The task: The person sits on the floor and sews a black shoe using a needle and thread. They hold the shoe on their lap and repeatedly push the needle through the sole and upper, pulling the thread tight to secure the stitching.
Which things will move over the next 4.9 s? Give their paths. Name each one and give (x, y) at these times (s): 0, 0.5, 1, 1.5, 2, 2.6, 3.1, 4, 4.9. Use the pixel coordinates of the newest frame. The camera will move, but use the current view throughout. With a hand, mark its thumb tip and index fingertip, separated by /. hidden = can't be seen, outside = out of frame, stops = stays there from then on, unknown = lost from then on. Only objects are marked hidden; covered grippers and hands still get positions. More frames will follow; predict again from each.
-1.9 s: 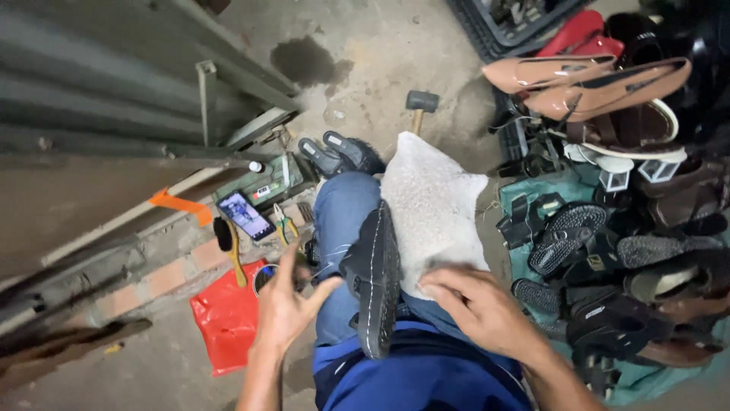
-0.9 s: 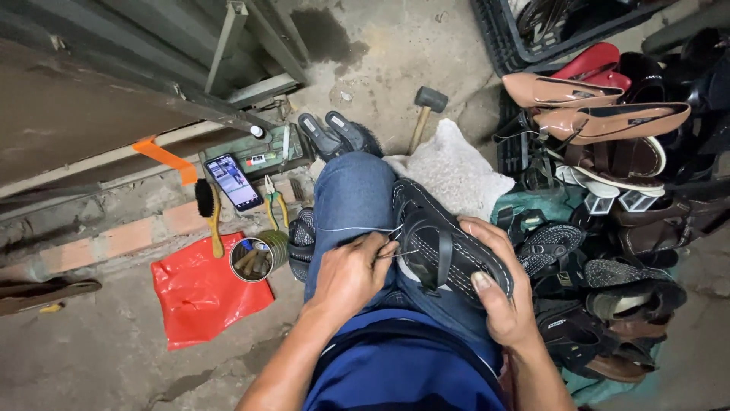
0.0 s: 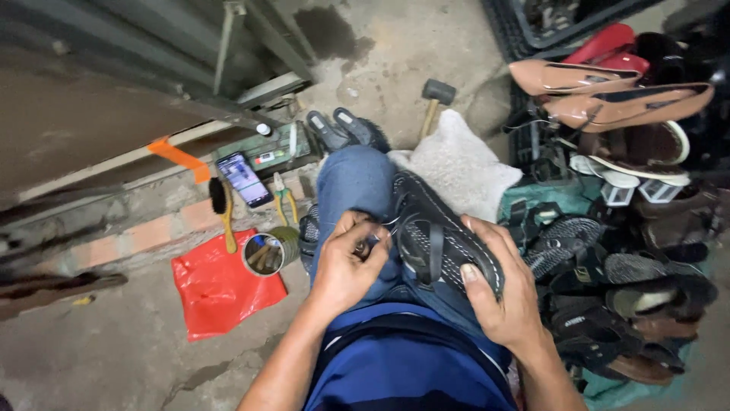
black sandal with white stitching: (443, 237) (379, 252) (379, 252) (394, 252) (432, 240) (462, 231) (468, 226) (467, 225) (425, 230)
stitching awl needle: (367, 243) (362, 236) (358, 229) (353, 223) (381, 251) (368, 223) (407, 237) (410, 235) hidden
white thread: (388, 223) (321, 240) (334, 230) (362, 221) (373, 218) (389, 214) (357, 214) (357, 214) hidden
left hand: (384, 240)/(383, 238) (293, 258)/(299, 256) (310, 245)/(313, 229) (359, 243)/(367, 232) (385, 242)/(389, 226) (372, 245)/(372, 218) (403, 267)/(419, 228) (408, 254)/(421, 223) (385, 220)/(370, 233)
right hand: (467, 267)/(466, 221) (502, 277)/(505, 224) (450, 237)/(462, 206) (444, 309)/(439, 291) (470, 277)/(470, 233) (542, 249)/(539, 253) (560, 226)/(527, 244) (561, 230)/(519, 247) (430, 274)/(444, 222)

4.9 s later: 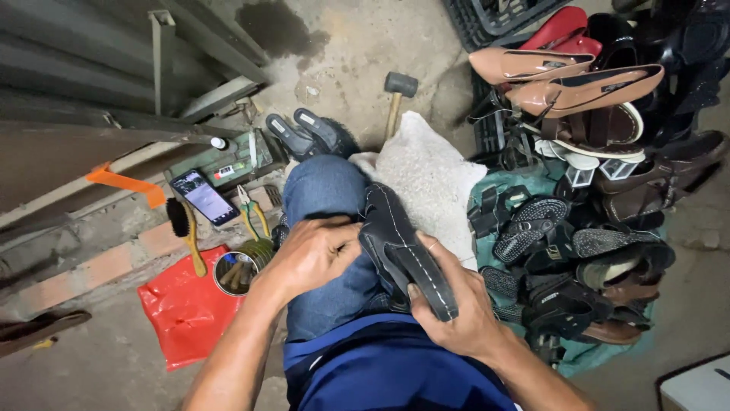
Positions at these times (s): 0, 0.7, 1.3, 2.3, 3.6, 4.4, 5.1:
black sandal with white stitching: (401, 251) (364, 257) (365, 258) (332, 264) (427, 257) (414, 257) (366, 266)
stitching awl needle: hidden hidden hidden hidden (364, 300) (296, 285) (247, 275)
white thread: hidden hidden (403, 224) (394, 230) (334, 250) (347, 267) (307, 261)
left hand: (359, 237)/(345, 252) (324, 249)/(338, 223) (335, 237)/(342, 241) (298, 248)/(291, 248) (376, 274)/(358, 302) (317, 303)/(322, 309) (269, 263)/(269, 256)
right hand: (411, 291)/(420, 235) (421, 251)/(425, 227) (423, 241)/(410, 228) (416, 245)/(408, 226) (463, 280)/(441, 236) (437, 291)/(430, 255) (510, 238)/(525, 222)

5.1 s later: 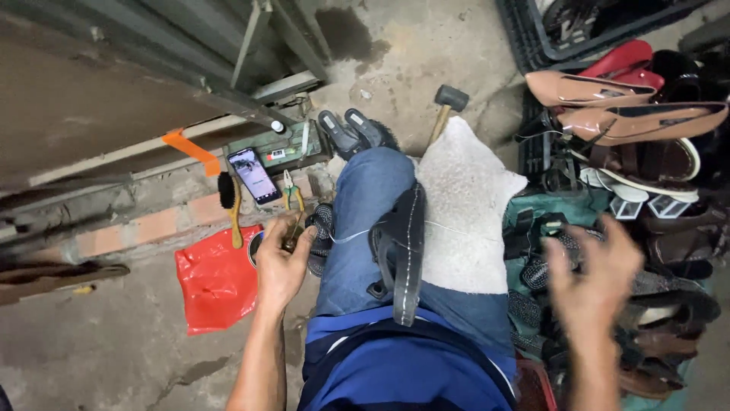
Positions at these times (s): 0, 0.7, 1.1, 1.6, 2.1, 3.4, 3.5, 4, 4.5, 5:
black sandal with white stitching: (401, 251) (412, 245) (438, 242) (453, 247) (478, 239) (486, 241) (481, 243) (462, 245) (412, 249) (402, 247)
stitching awl needle: (292, 240) hidden hidden hidden (430, 250) (434, 236) hidden hidden hidden hidden
white thread: (348, 236) hidden hidden (369, 223) (369, 223) (369, 223) (369, 223) hidden hidden hidden
left hand: (313, 232)/(313, 227) (380, 251)/(368, 263) (410, 257)/(406, 262) (416, 258)/(416, 258) (404, 282)/(417, 250) (426, 260)/(440, 241) (419, 249)/(438, 238) (415, 237)/(419, 238) (383, 228)/(373, 238) (385, 227)/(386, 236)
right hand: (549, 245)/(565, 231) (462, 277)/(440, 247) (468, 283)/(464, 268) (453, 271)/(482, 241) (526, 253)/(525, 240) (515, 263)/(515, 256) (500, 266)/(500, 255) (470, 277)/(486, 241) (469, 299)/(480, 267) (455, 238)/(449, 236)

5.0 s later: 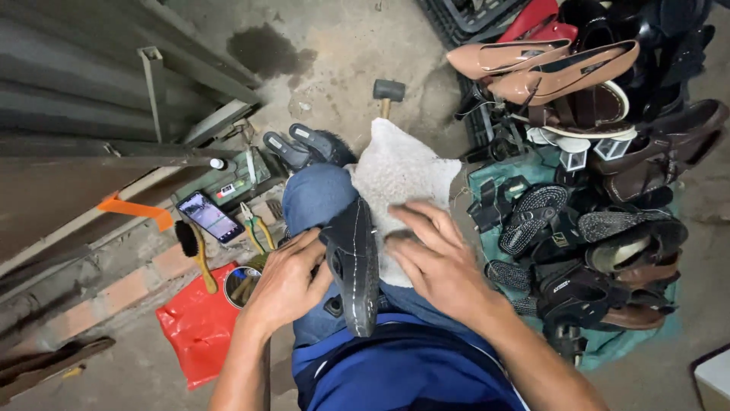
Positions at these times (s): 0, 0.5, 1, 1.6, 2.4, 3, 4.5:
black sandal with white stitching: (354, 265) (354, 267) (352, 267) (353, 266) (383, 261) (413, 243) (417, 245)
stitching awl needle: hidden hidden hidden hidden (315, 279) hidden (358, 260)
white thread: hidden (387, 229) (389, 213) (379, 242) (325, 241) (303, 249) (304, 250)
left hand: (328, 252)/(334, 259) (341, 263)/(325, 274) (338, 251)/(336, 256) (345, 260)/(337, 249) (355, 281)/(324, 271) (344, 255)/(355, 245) (362, 264)/(363, 255)
right hand: (394, 249)/(389, 248) (406, 212)/(394, 206) (405, 192)/(392, 183) (383, 248)/(372, 233) (444, 291)/(437, 300) (444, 261)/(424, 222) (454, 271)/(451, 270)

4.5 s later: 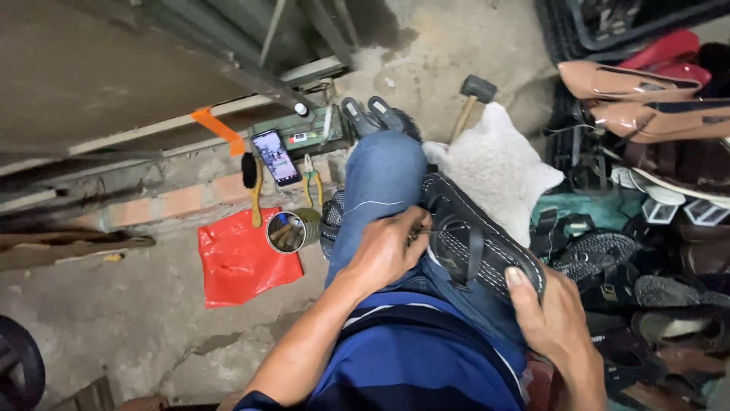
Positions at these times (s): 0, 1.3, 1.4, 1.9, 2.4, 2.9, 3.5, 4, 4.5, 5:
black sandal with white stitching: (477, 237) (421, 245) (421, 245) (433, 247) (465, 243) (475, 241) (511, 237) stops
stitching awl needle: (420, 231) (330, 240) (330, 238) (379, 250) (406, 259) (434, 270) (369, 196) (442, 238) (457, 230) (458, 229)
white thread: (372, 204) (363, 236) (368, 227) (356, 220) hidden hidden (404, 216) (401, 195) stops
left hand: (422, 235)/(426, 228) (336, 246)/(335, 244) (343, 236)/(343, 217) (395, 248)/(395, 211) (406, 260)/(418, 238) (433, 271)/(447, 245) (369, 226)/(370, 201) (422, 259)/(443, 235) (446, 247)/(464, 231) (446, 241)/(466, 233)
right hand: (515, 270)/(506, 272) (589, 250)/(618, 235) (533, 250)/(557, 228) (512, 273)/(508, 298) (509, 309)/(500, 247) (530, 307)/(509, 283) (564, 245)/(558, 241) (557, 260)/(554, 256) (548, 257)/(538, 259) (548, 250)/(540, 259)

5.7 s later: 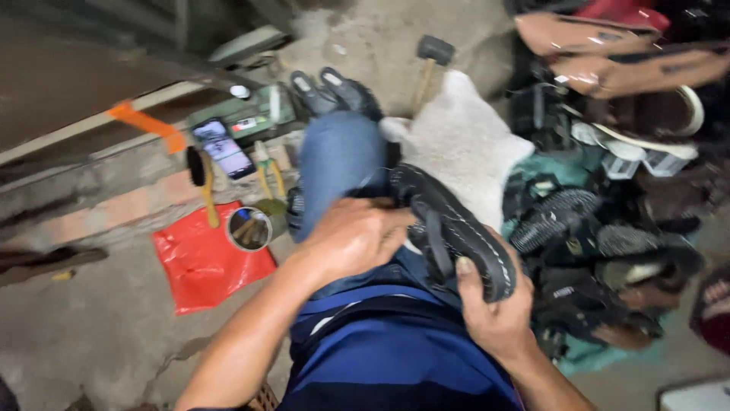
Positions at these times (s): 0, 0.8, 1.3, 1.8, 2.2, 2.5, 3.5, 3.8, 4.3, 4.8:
black sandal with white stitching: (454, 231) (392, 228) (392, 227) (395, 232) (391, 229) (418, 233) (445, 221) stops
stitching awl needle: hidden hidden hidden hidden (315, 235) (329, 233) (383, 222) (383, 221) (382, 220) (379, 216)
white thread: hidden hidden (420, 203) (416, 208) (393, 201) (377, 197) (377, 205) hidden hidden hidden
left hand: (403, 230)/(409, 229) (358, 219)/(358, 228) (373, 221)/(352, 231) (364, 227)/(329, 236) (355, 247)/(322, 232) (391, 245)/(355, 224) (388, 239)/(390, 243) (390, 226)/(401, 220) (399, 215)/(395, 221) (402, 214)/(404, 217)
right hand: (465, 265)/(483, 229) (447, 214)/(447, 199) (441, 213)/(428, 199) (435, 224)/(432, 194) (439, 254)/(428, 248) (459, 285)/(471, 253) (493, 234)/(467, 198) (488, 237)/(469, 206) (483, 247)/(472, 212) (494, 253)/(480, 215)

